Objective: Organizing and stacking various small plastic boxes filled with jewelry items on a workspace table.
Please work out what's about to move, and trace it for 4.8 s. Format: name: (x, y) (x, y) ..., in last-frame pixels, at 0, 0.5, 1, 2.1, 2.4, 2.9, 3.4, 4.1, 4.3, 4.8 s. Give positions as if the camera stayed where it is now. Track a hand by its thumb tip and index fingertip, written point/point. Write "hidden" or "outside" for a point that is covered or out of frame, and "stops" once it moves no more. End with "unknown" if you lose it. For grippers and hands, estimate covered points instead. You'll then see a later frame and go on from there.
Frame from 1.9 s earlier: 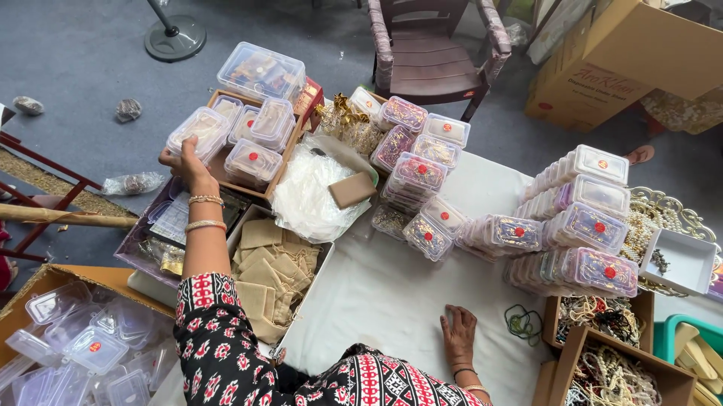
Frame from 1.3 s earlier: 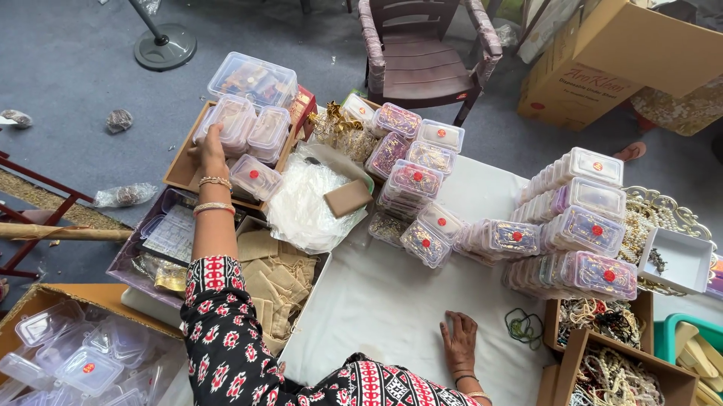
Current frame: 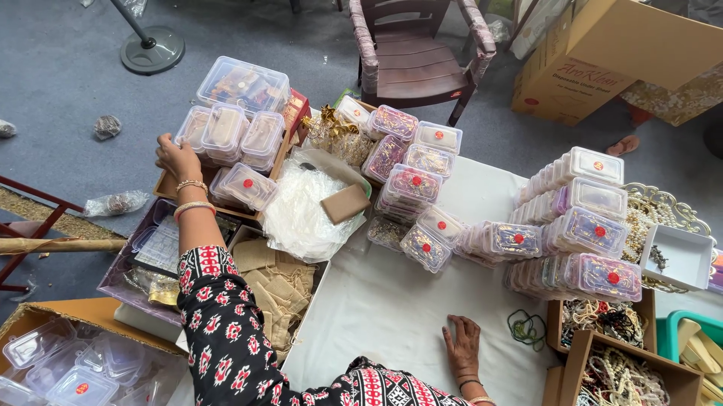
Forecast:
clear box with beige pouch: (224, 127) (214, 117) (198, 127) stops
clear pouch box with red sticker: (247, 186) (247, 186) (246, 170) (252, 183) (244, 185) stops
clear box with tan pouch: hidden hidden hidden hidden hidden hidden (178, 162) (194, 167) (194, 171) (194, 176)
left hand: (184, 138)/(167, 133) (232, 134)/(202, 109) (234, 188)/(244, 159) (263, 208)/(280, 166) (256, 206)/(268, 171) (233, 202)/(250, 165) (202, 169)/(159, 148) (209, 179)/(173, 144) (197, 172)/(172, 149) (282, 150)/(269, 116)

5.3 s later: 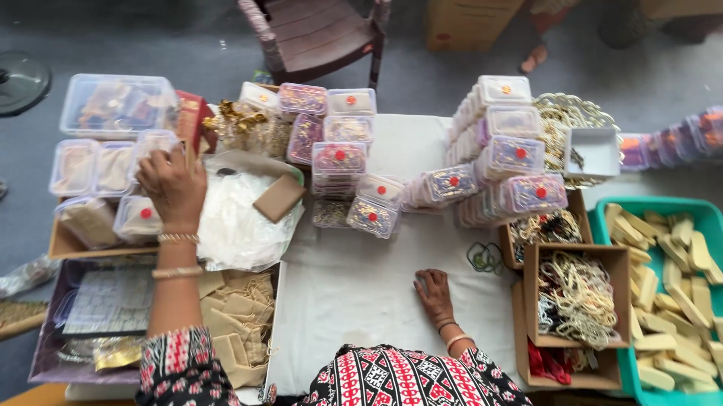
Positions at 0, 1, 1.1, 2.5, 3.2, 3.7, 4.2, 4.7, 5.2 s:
tall stack of blue jewelry boxes: (445, 186) (427, 189) (424, 188) (431, 181) (423, 167) (433, 157) (425, 155) (427, 140) (432, 131)
left hand: (201, 165)/(180, 152) (415, 213)/(400, 203) (414, 215)/(395, 204) (403, 197)/(391, 192) (401, 185)/(393, 181) (442, 170)/(422, 142) (418, 143)/(411, 139) (418, 121)/(413, 121) (420, 112)/(419, 117)
right hand: (415, 282)/(419, 273) (432, 212)/(433, 202) (430, 212)/(432, 201) (430, 206)/(439, 195) (424, 193)/(415, 185) (432, 189)/(433, 177) (430, 179)/(422, 175) (428, 166)/(421, 163) (430, 160)/(426, 157)

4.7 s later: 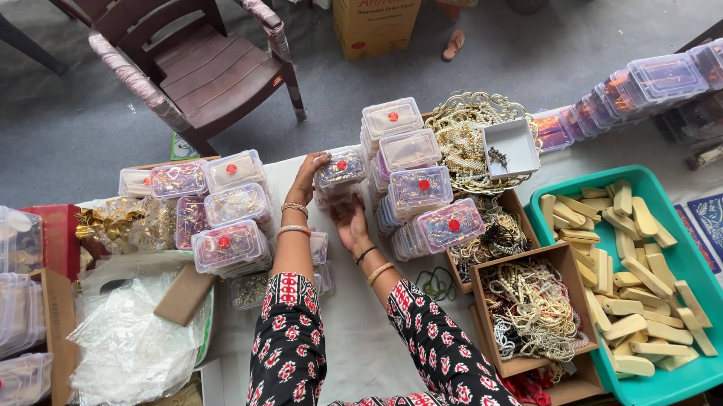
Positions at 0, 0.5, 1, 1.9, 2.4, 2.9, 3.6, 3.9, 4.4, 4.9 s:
tall stack of blue jewelry boxes: (340, 173) (344, 161) (345, 162) (351, 160) stops
stack of beige jewelry boxes: (317, 246) (317, 246) (317, 246) (317, 246) (296, 266) (312, 266) (331, 235) (320, 224) (306, 212) (308, 207)
short stack of blue jewelry boxes: (322, 277) (322, 277) (322, 277) (322, 277) (307, 283) (316, 280) (338, 260) stops
left hand: (326, 156)/(327, 153) (327, 145)/(331, 147) (310, 138)/(332, 146) (330, 261)/(334, 263) (307, 305)/(296, 294) (314, 287)/(305, 277) (310, 253)/(317, 240) (298, 244)/(310, 228) (298, 234)/(303, 218) (301, 224)/(309, 211)
right hand: (354, 195)/(348, 193) (355, 188)/(352, 184) (355, 181)/(370, 171) (351, 225)/(345, 216) (329, 220)/(317, 213) (354, 227)/(340, 227) (359, 218)/(359, 203) (347, 210)/(345, 202) (335, 200)/(337, 195) (336, 206)/(338, 204)

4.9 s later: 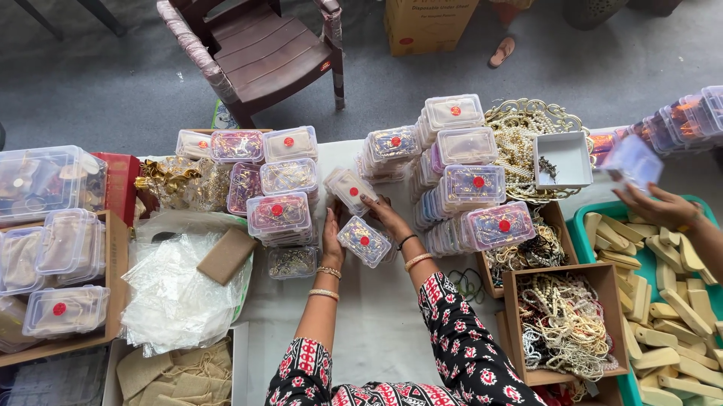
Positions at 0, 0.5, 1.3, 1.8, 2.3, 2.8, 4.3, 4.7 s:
stack of beige jewelry boxes: (351, 191) (342, 189) (338, 180) (337, 172) stops
left hand: (328, 209)/(337, 199) (325, 205)/(334, 193) (329, 199)/(335, 191) (331, 203)/(332, 195) (332, 198)/(336, 192) (338, 198)/(330, 192) (353, 212)/(343, 199) (334, 203)/(336, 192)
right hand: (364, 197)/(365, 196) (355, 202)/(360, 191) (347, 193)/(359, 181) (343, 184)/(345, 177) (343, 181)/(346, 167) (340, 174)/(355, 152) (353, 177)/(362, 159) (341, 162)/(352, 148)

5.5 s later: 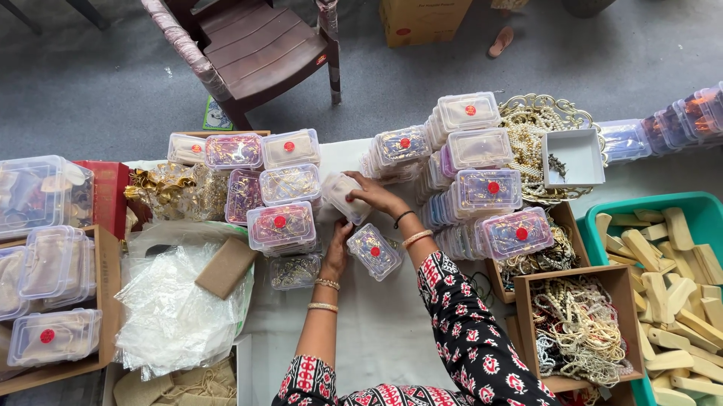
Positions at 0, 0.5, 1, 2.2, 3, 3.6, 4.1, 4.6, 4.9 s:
stack of beige jewelry boxes: (345, 196) (350, 200) (348, 194) (347, 187) (346, 192) (342, 173) (339, 166) (332, 165) (332, 165)
short stack of blue jewelry boxes: (374, 251) (374, 251) (374, 251) (374, 251) (374, 251) (374, 251) (374, 251) (387, 268) (385, 265)
left hand: (347, 224)/(351, 214) (349, 216)/(344, 211) (351, 213)/(329, 204) (332, 209)/(344, 199) (339, 198)/(349, 197) (336, 181)/(347, 180) (333, 175)/(343, 178) (354, 247)/(345, 234) (352, 251)/(344, 241)
right hand: (347, 197)/(343, 174) (369, 214)/(369, 196) (365, 201)/(370, 176) (331, 197)/(334, 168) (382, 203)/(379, 194) (377, 203)/(376, 193) (376, 203)/(375, 191) (394, 281)/(410, 257) (391, 275)/(403, 251)

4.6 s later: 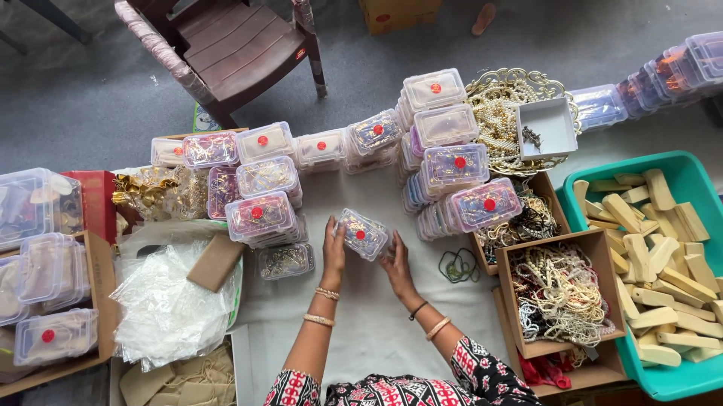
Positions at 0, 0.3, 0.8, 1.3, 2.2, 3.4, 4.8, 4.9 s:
short stack of blue jewelry boxes: (363, 235) (361, 231) (364, 183) (367, 175) (370, 180) stops
clear jewelry boxes without sticker: (286, 261) (286, 261) (286, 261) (286, 261) (277, 275) (323, 271) (319, 190) (320, 188)
left hand: (340, 225)/(332, 215) (338, 229)/(331, 221) (348, 182)/(341, 186) (354, 175)/(345, 180) (290, 280)/(261, 271) (325, 274)/(306, 262) (338, 210)/(313, 193) (338, 209)/(312, 191)
right hand: (380, 255)/(396, 231) (376, 248)/(389, 226) (385, 197)/(380, 189) (394, 184)/(378, 179) (294, 272)/(303, 250) (344, 267)/(350, 245) (342, 206)/(341, 198) (343, 205)/(340, 197)

